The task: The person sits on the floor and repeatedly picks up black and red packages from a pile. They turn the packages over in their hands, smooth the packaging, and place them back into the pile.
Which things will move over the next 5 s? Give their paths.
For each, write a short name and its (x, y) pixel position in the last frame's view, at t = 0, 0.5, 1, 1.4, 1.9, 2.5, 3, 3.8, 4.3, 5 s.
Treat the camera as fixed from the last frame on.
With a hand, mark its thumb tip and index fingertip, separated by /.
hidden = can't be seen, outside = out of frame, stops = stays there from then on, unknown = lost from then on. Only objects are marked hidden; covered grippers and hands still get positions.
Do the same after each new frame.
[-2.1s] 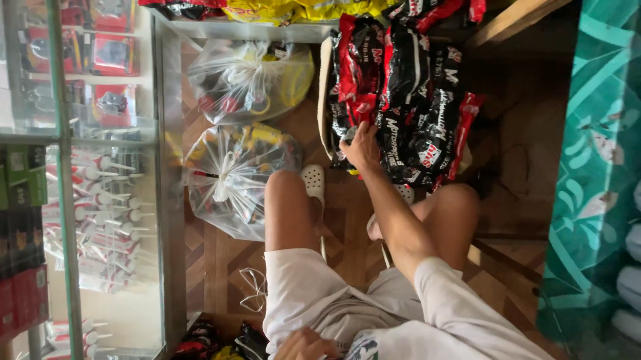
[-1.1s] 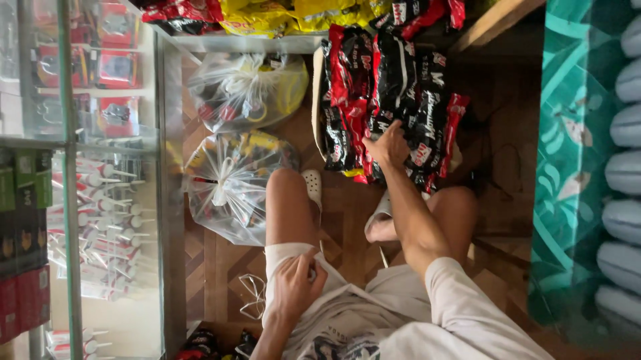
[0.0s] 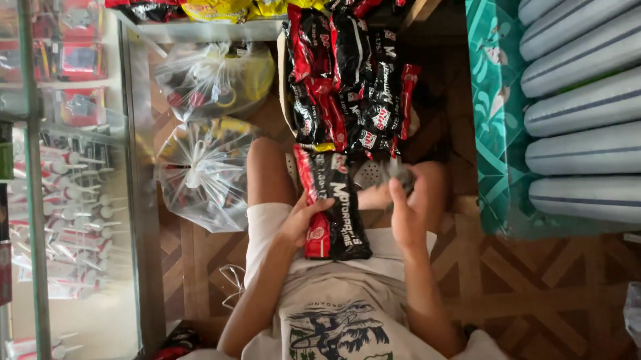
black and red tube package: (330, 203) (324, 205) (321, 194) (316, 179) (311, 177) (323, 188) (328, 194) (332, 199) (325, 197) (330, 196)
small grey cloth: (399, 176) (330, 173) (334, 167) (334, 178) (334, 191) hidden hidden hidden (386, 173) (352, 166)
left hand: (329, 201)/(326, 182) (316, 190)/(323, 175) (307, 181)/(320, 175) (277, 172)/(313, 165) (300, 176)/(308, 162) (319, 193)/(320, 171) (328, 193)/(327, 170) (332, 216)/(332, 185) (315, 205)/(314, 175) (328, 212)/(327, 180)
right hand: (386, 183)/(389, 173) (318, 212)/(330, 168) (311, 221)/(324, 177) (288, 225)/(298, 181) (314, 216)/(347, 175) (306, 185)/(336, 139) (322, 174)/(349, 135) (335, 183)/(340, 146) (388, 161)/(383, 159) (348, 173)/(346, 155)

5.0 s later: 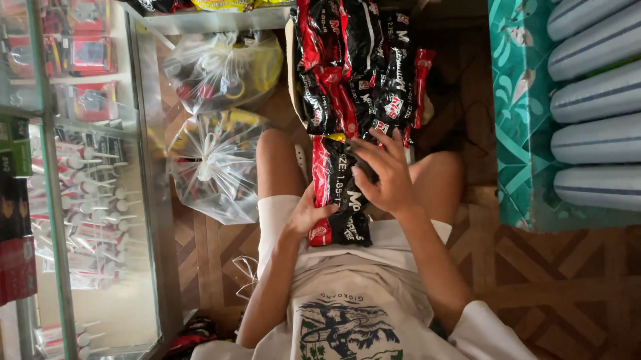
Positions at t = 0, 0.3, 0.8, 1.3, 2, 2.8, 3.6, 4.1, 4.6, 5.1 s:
black and red tube package: (339, 191) (340, 195) (341, 190) (332, 185) (360, 169) (331, 146) (335, 149) (322, 157) (345, 166) (347, 179)
small grey cloth: (361, 160) (344, 153) (351, 148) hidden hidden hidden hidden (388, 162) (398, 156) (372, 166)
left hand: (337, 207)/(335, 175) (340, 209)/(340, 175) (338, 206)/(335, 174) (330, 197)/(328, 168) (350, 173)/(360, 151) (305, 155)/(309, 149) (336, 166)/(325, 143) (314, 165)/(311, 139) (330, 180)/(327, 144) (355, 169)/(314, 128)
right hand: (356, 167)/(354, 149) (354, 170)/(348, 152) (359, 161)/(351, 150) (336, 207)/(341, 174) (353, 200)/(386, 149) (316, 243)/(320, 196) (338, 185)/(375, 141) (382, 164)/(397, 132) (399, 154)/(389, 139) (368, 179)/(366, 157)

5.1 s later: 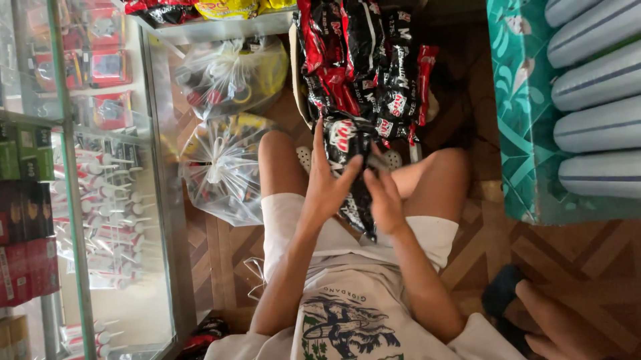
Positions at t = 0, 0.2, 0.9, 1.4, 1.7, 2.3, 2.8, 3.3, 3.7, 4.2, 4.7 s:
black and red tube package: (351, 172) (353, 182) (346, 177) (339, 163) (330, 158) (350, 199) (319, 165) (325, 162) (313, 154) (325, 159) (320, 146)
small grey cloth: (377, 160) (389, 135) hidden hidden hidden hidden hidden hidden hidden hidden hidden
left hand: (358, 161)/(317, 121) (355, 163)/(325, 126) (336, 154)/(321, 122) (327, 145)/(330, 131) (312, 141)/(333, 137) (331, 167)/(341, 158) (291, 144)/(315, 140) (296, 150)/(321, 136) (285, 155)/(303, 138) (298, 155)/(322, 144) (310, 152)/(332, 142)
right hand: (373, 172)/(370, 151) (385, 149)/(393, 119) (355, 190)/(348, 166) (335, 197)/(332, 168) (350, 233)/(338, 222) (330, 154)/(349, 104) (326, 230)/(329, 185) (356, 185)/(365, 149) (331, 219)/(356, 171) (366, 183)/(386, 149) (378, 188)/(381, 165)

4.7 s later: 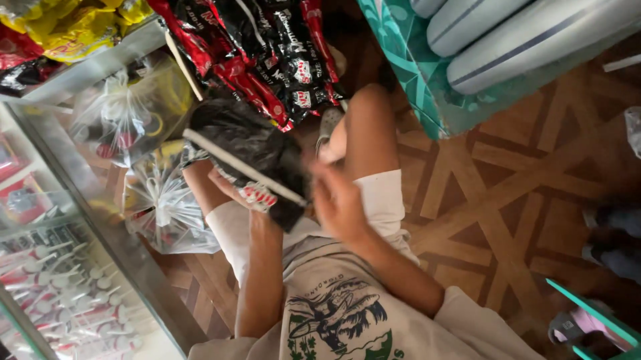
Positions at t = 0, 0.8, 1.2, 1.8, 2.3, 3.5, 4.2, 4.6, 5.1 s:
black and red tube package: (248, 160) (291, 152) (298, 135) (315, 178) (283, 195) (278, 183) (294, 179) (281, 186) (321, 203)
left hand: (240, 169)/(259, 151) (260, 171)/(291, 162) (262, 187)/(270, 148) (287, 173)/(302, 168) (268, 195)/(274, 184) (242, 172)/(265, 156) (259, 178)/(277, 168) (249, 180)/(273, 164) (316, 182)/(328, 178)
right hand: (315, 183)/(311, 158) (282, 207)/(292, 153) (266, 203)/(275, 142) (280, 176)/(274, 147) (269, 208)/(269, 162) (278, 188)/(287, 130) (262, 224)/(254, 180) (288, 214)/(291, 166) (325, 164)/(323, 132)

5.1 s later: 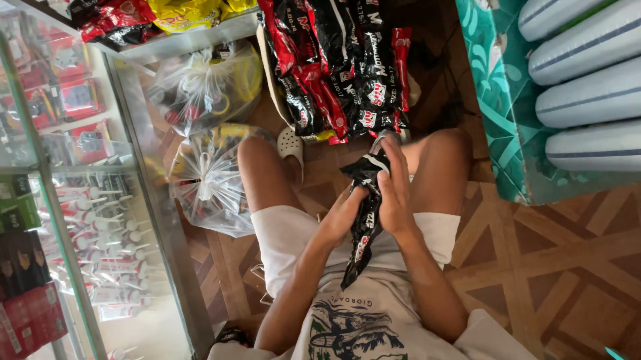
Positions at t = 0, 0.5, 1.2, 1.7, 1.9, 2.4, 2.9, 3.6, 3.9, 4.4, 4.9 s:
black and red tube package: (366, 210) (338, 180) (324, 174) (349, 193) (355, 194) (358, 205) (356, 212) (334, 182) (340, 186) (321, 135) (296, 25)
left hand: (361, 189)/(373, 188) (311, 172)/(329, 172) (296, 178)/(308, 165) (339, 174)/(327, 156) (348, 174)/(328, 153) (343, 177)/(337, 159) (350, 193)/(339, 164) (329, 158)/(317, 149) (333, 164)/(318, 158) (306, 157)/(301, 152) (313, 157)/(311, 153)
right hand: (382, 173)/(386, 142) (322, 224)/(320, 192) (347, 219)/(334, 204) (351, 195)/(360, 165) (353, 204)/(360, 169) (375, 189)/(372, 171) (377, 149)/(371, 155) (333, 191)/(351, 163) (332, 190)/(346, 168) (312, 138)/(331, 122) (281, 28)/(309, 11)

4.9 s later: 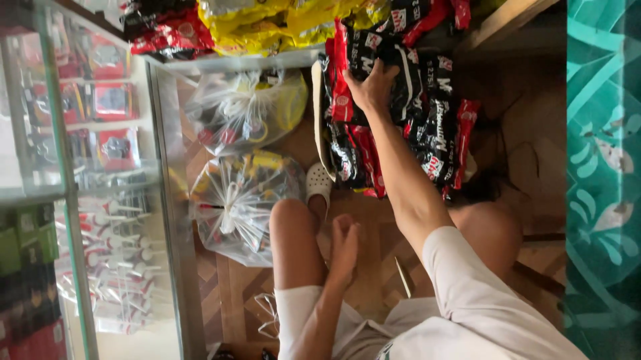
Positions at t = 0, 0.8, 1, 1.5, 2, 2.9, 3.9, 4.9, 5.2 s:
black and red tube package: (450, 140) (445, 138) (447, 139) (461, 134) (395, 229) (391, 259) (353, 236) (393, 258) (390, 250)
small grey cloth: hidden hidden hidden hidden hidden (444, 279) hidden (379, 276) hidden
left hand: (354, 225)/(351, 217) (370, 234)/(363, 226) (369, 235)/(361, 226) (370, 238)/(363, 228) (387, 258)/(380, 225) (383, 306)/(384, 272) (338, 282)/(344, 249) (370, 275)/(377, 246) (367, 265)/(371, 242)
right hand: (343, 75)/(377, 60) (423, 144)/(464, 136) (423, 144)/(464, 134) (434, 147)/(482, 137) (392, 253)/(411, 229) (436, 296)/(446, 267) (361, 351)/(361, 308) (362, 287)/(385, 240) (361, 304)/(366, 266)

